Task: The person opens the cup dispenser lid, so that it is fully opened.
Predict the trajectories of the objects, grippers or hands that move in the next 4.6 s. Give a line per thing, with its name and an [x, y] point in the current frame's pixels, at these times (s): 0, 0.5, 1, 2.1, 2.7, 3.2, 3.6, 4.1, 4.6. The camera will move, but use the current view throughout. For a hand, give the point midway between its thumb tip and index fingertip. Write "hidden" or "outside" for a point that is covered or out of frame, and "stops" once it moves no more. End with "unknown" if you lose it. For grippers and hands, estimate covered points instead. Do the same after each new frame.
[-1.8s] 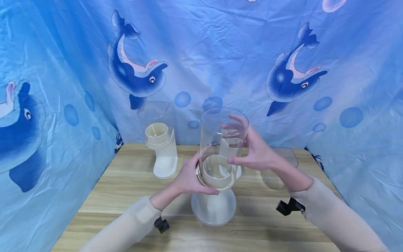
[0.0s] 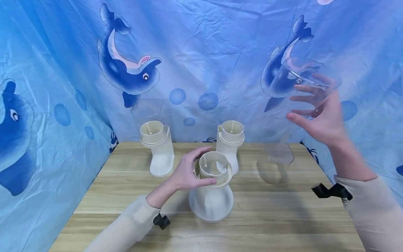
clear cylindrical dispenser lid: [299, 105] [321, 114] [323, 129] [311, 155] [295, 153] [292, 154] stops
white cup dispenser with round base: [212, 187] [211, 188] [211, 189] [211, 188] [211, 190] [208, 192] [206, 193] [204, 190] [203, 189]
left hand: [212, 165] [219, 161] [220, 165] [219, 165] [219, 166] [216, 171] [213, 167] [208, 165] [210, 163]
right hand: [299, 94] [327, 100] [335, 111] [316, 138] [300, 141] [296, 146] [300, 139] [297, 131] [297, 131]

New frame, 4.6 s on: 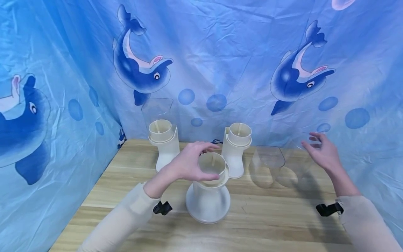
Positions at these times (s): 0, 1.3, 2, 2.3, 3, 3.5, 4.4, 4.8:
white cup dispenser with round base: [209, 188] [206, 171] [205, 149] stops
left hand: [216, 163] [210, 145] [209, 126] [208, 123] [206, 119] [163, 102] [142, 121] [145, 119]
right hand: [306, 136] [307, 137] [307, 137] [306, 137] [306, 136] [300, 118] [180, 105] [162, 112]

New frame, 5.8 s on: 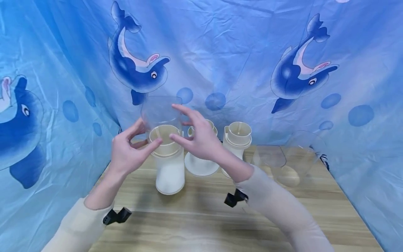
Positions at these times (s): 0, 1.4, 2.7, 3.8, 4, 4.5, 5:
white cup dispenser with narrow base: [169, 160] [220, 193] stops
clear squarish dispenser lid: [163, 122] [229, 156] stops
left hand: [150, 127] [212, 165] [208, 163] stops
right hand: [167, 121] [238, 162] [236, 162] [244, 151] stops

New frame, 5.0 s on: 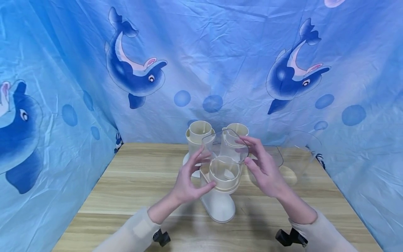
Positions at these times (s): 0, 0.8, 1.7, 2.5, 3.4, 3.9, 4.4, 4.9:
left hand: [206, 166] [206, 168] [206, 170] [210, 171] [210, 168] [209, 171] [211, 171] [212, 173]
right hand: [240, 148] [240, 147] [242, 149] [232, 140] [212, 149] stops

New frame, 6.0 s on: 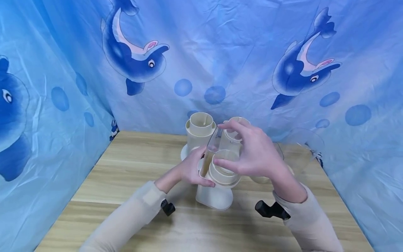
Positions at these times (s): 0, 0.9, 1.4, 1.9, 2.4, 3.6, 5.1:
white cup dispenser with narrow base: [218, 181] [218, 182] [220, 184] [221, 184] [224, 185] [217, 191] [211, 187]
clear squarish dispenser lid: [226, 149] [227, 149] [227, 148] [286, 143] [303, 161] [294, 177] [303, 182]
left hand: [214, 169] [214, 171] [216, 174] [218, 166] [230, 166] [226, 167] [216, 165]
right hand: [213, 145] [214, 146] [211, 139] [276, 123] [298, 143] [285, 160] [305, 161]

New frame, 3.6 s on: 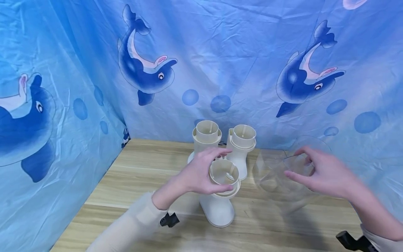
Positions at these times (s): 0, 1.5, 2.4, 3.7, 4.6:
white cup dispenser with narrow base: [220, 193] [214, 190] [214, 190] [209, 188] [169, 151]
clear squarish dispenser lid: [297, 182] [307, 188] [333, 186] [331, 183] [329, 181]
left hand: [228, 170] [219, 168] [219, 170] [210, 166] [162, 127]
right hand: [288, 164] [308, 166] [345, 172] [336, 172] [332, 169]

